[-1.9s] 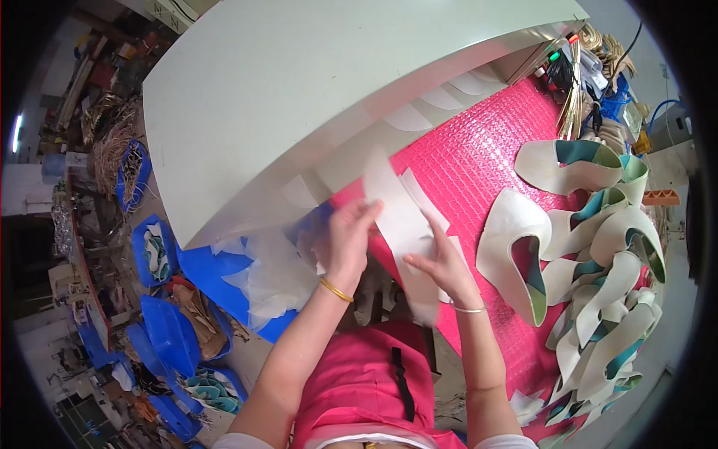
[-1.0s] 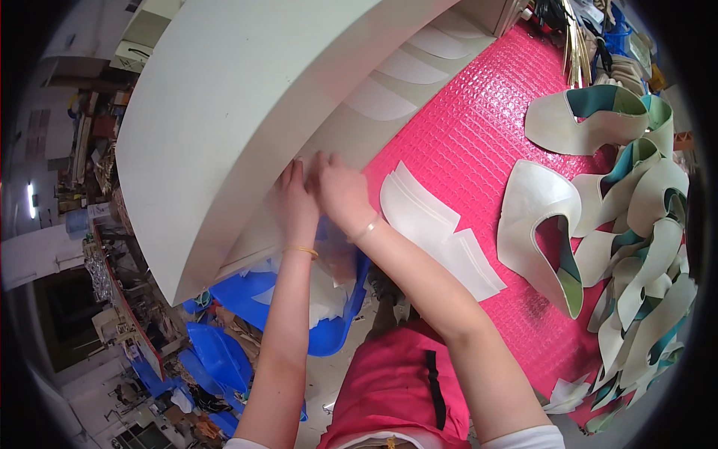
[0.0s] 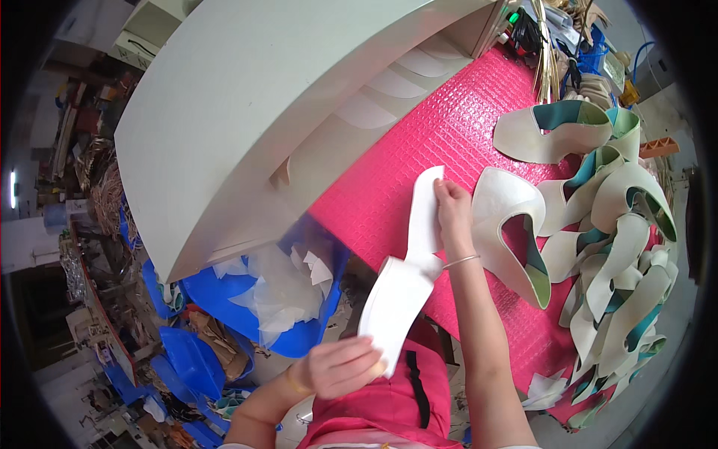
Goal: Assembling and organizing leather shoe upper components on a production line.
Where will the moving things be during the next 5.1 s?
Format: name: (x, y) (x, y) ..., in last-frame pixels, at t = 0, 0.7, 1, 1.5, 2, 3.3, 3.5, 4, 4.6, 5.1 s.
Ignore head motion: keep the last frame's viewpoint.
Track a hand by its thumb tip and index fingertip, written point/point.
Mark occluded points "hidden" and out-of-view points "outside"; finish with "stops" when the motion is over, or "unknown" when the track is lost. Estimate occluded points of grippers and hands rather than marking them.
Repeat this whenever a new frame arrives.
white notched heel stiffener: (282, 175) (282, 175) (282, 175) hidden hidden (286, 171) (281, 176) (273, 191) (271, 157) (271, 128)
white notched heel stiffener: (413, 264) (513, 186) (424, 194) (353, 141) hidden (300, 99) stops
small stack of white heel stiffeners: (411, 269) (399, 257) (410, 255) (410, 255) (410, 255) (410, 255) (410, 255) (374, 226) (341, 321) (314, 269)
left hand: (370, 368)/(381, 365) (366, 197)/(364, 185) (382, 187)/(390, 179) (276, 147)/(261, 133) (267, 151)/(258, 145) (279, 124)/(285, 113) (279, 131)/(280, 109) (251, 136)/(240, 130) (317, 316)/(321, 307) (293, 294)/(296, 288)
right hand: (437, 180)/(430, 186) (513, 99)/(501, 108) (415, 145)/(405, 149) (361, 136)/(354, 115) (260, 113)/(258, 109) (316, 189)/(302, 183) (313, 202)/(307, 184) (373, 226)/(380, 183) (331, 309)/(335, 289) (386, 334)/(381, 324)

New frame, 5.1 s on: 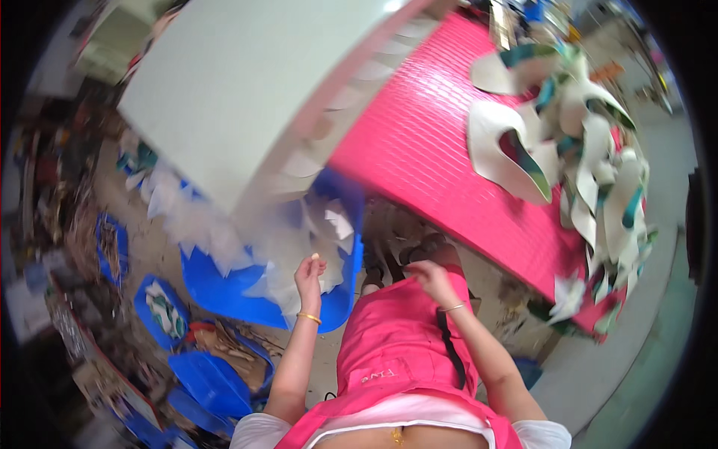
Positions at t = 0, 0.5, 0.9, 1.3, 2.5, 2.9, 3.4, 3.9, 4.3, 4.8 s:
cream shoe upper with teal and green lining: (505, 146) (505, 146) (505, 146) (505, 146) (501, 146) (492, 186) stops
left hand: (318, 259)/(318, 254) (496, 260)/(507, 251) (485, 262)/(500, 251) (483, 263)/(499, 252) (546, 193)/(531, 190) (502, 164)/(498, 148) (553, 295)/(558, 292) (565, 303)/(572, 299) (564, 296)/(575, 289) (570, 293)/(579, 296)
right hand: (418, 274)/(411, 266) (445, 319)/(448, 309) (427, 285)/(427, 279) (433, 266)/(433, 262) (495, 306)/(494, 300) (526, 298)/(524, 292) (553, 320)/(556, 316) (575, 299)/(581, 291) (576, 306)/(578, 304) (575, 301)/(578, 297)

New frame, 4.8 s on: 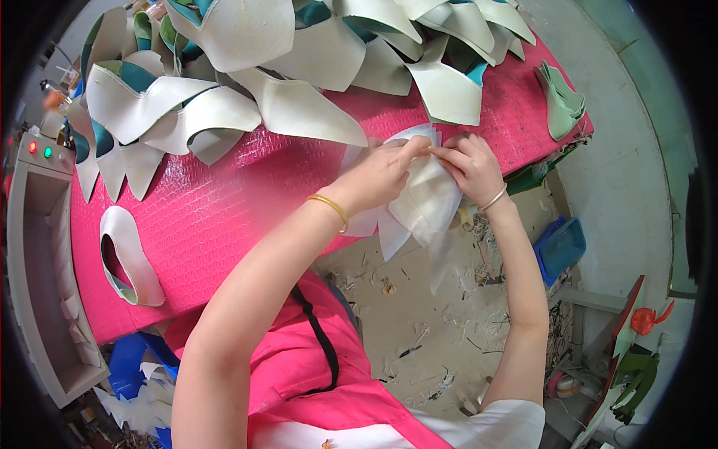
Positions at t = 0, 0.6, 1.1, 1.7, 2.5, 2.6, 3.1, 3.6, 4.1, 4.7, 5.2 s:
cream shoe upper with teal and green lining: (129, 256) (129, 256) (129, 256) (129, 256) (129, 256) (129, 256) (174, 273) (156, 243) (175, 244) stops
translucent triangular toe sheet: (429, 193) (425, 196) (435, 201) (462, 277) (192, 257) (113, 192) (162, 247) (362, 184) (267, 219) (187, 220) hidden
white notched heel stiffener: (58, 213) (58, 213) (58, 213) (58, 213) (58, 213) (58, 213) (58, 213) (58, 213) (58, 213) (63, 197) (60, 207)
left hand: (403, 172)/(427, 152) (403, 176)/(425, 157) (407, 212)/(420, 164) (416, 224)/(437, 213) (70, 256)/(78, 257) (93, 246)/(103, 255) (135, 278)/(135, 250) (115, 231)/(112, 218) (64, 214)/(67, 215) (58, 194)/(56, 190) (59, 202)/(58, 193)
right hand: (445, 161)/(441, 150) (462, 185)/(457, 180) (452, 180)/(448, 169) (461, 296)/(469, 296) (207, 228)/(205, 227) (137, 187)/(136, 200) (182, 209)/(180, 214) (387, 151)/(394, 149) (308, 197)/(303, 183) (215, 184)/(211, 178) (178, 197)/(169, 192)

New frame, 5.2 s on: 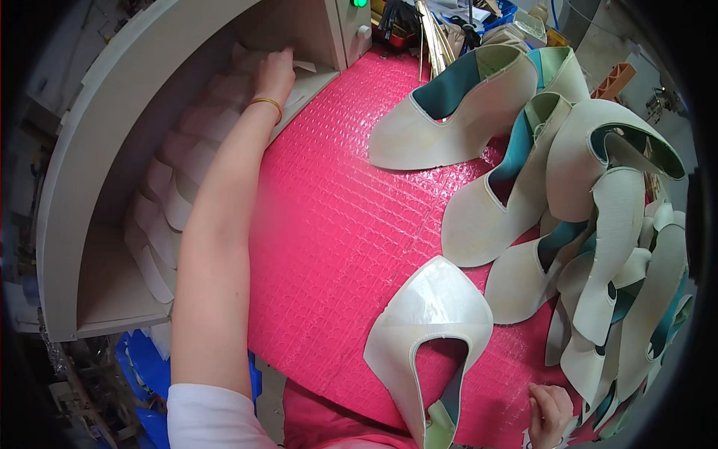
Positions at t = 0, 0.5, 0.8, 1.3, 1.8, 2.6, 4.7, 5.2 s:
cream shoe upper with teal and green lining: (431, 337) (431, 337) (431, 337) (479, 344) (461, 334) (486, 306) (465, 318) (446, 311)
white notched heel stiffener: (280, 64) (359, 46) (523, 349) outside hidden outside outside outside
left hand: (287, 60)/(296, 47) outside (426, 448)/outside outside outside unknown
right hand: (536, 396)/(537, 385) (521, 164)/(391, 200) (577, 265)/(550, 229) outside/(581, 433) outside outside/(567, 431) (512, 364)/(507, 339) (441, 438)/(438, 412)

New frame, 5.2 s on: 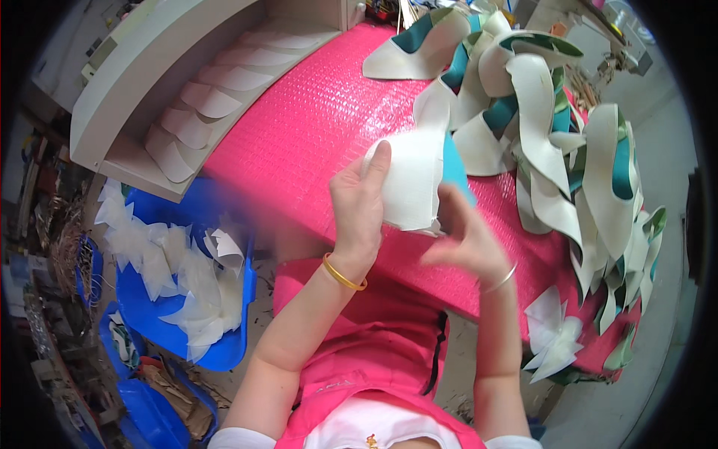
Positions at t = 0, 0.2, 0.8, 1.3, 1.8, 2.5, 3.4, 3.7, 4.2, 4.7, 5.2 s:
cream shoe upper with teal and green lining: (421, 174) (418, 168) (414, 162) (395, 172) (386, 157) (312, 139) (420, 161) (402, 138) (411, 184) (383, 162) (414, 156)
white notched heel stiffener: (406, 180) (410, 174) (407, 169) (434, 200) (388, 137) hidden hidden hidden hidden hidden hidden
left hand: (385, 142)/(406, 156) (382, 133)/(409, 149) (382, 127)/(400, 147) (441, 251)/(436, 240) (361, 167)/(348, 136) (260, 141)/(242, 134) (403, 86)/(435, 101) (426, 193)/(431, 165) (349, 150)/(393, 128) (257, 33)/(289, 23) (385, 230)/(402, 214)
right hand: (437, 201)/(427, 188) (424, 221)/(422, 225) (424, 209)/(410, 204) (487, 172)/(445, 189) (384, 171)/(387, 154) (360, 117)/(387, 82) (458, 110)/(461, 92) (533, 74)/(506, 74) (491, 167)/(459, 135) (477, 166)/(445, 149) (483, 134)/(475, 148)

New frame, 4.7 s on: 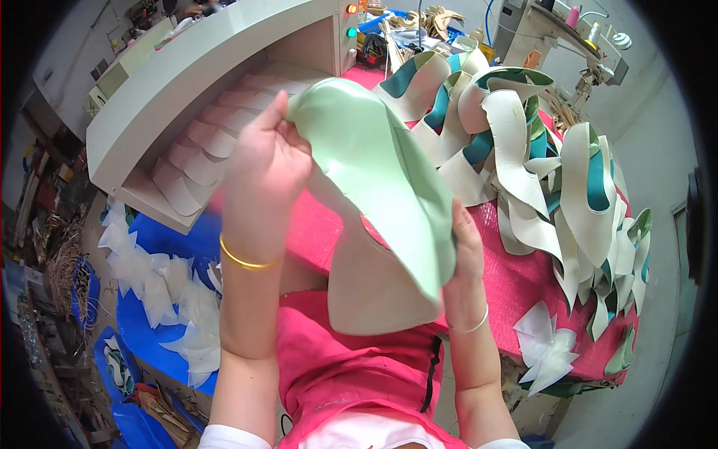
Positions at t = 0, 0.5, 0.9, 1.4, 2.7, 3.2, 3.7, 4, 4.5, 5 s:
cream shoe upper with teal and green lining: (376, 202) (402, 196) (386, 249) (388, 228) (397, 249) (388, 220) (385, 222) (384, 224) (388, 223) (398, 213)
left hand: (274, 91)/(300, 84) (379, 259)/(394, 245) (380, 280)/(390, 262) (357, 307)/(370, 310) (390, 280)/(392, 267) (394, 255)/(385, 256) (398, 281)/(405, 262) (408, 283)/(412, 262) (421, 281)/(428, 258) (443, 275)/(446, 251)
right hand: (456, 201)/(429, 189) (459, 174)/(453, 186) (427, 210)/(441, 224) (415, 235)/(410, 222) (426, 264)/(423, 249) (419, 256)/(422, 243) (415, 254)/(417, 241) (420, 251)/(415, 237) (437, 246)/(434, 236) (456, 241)/(442, 230)

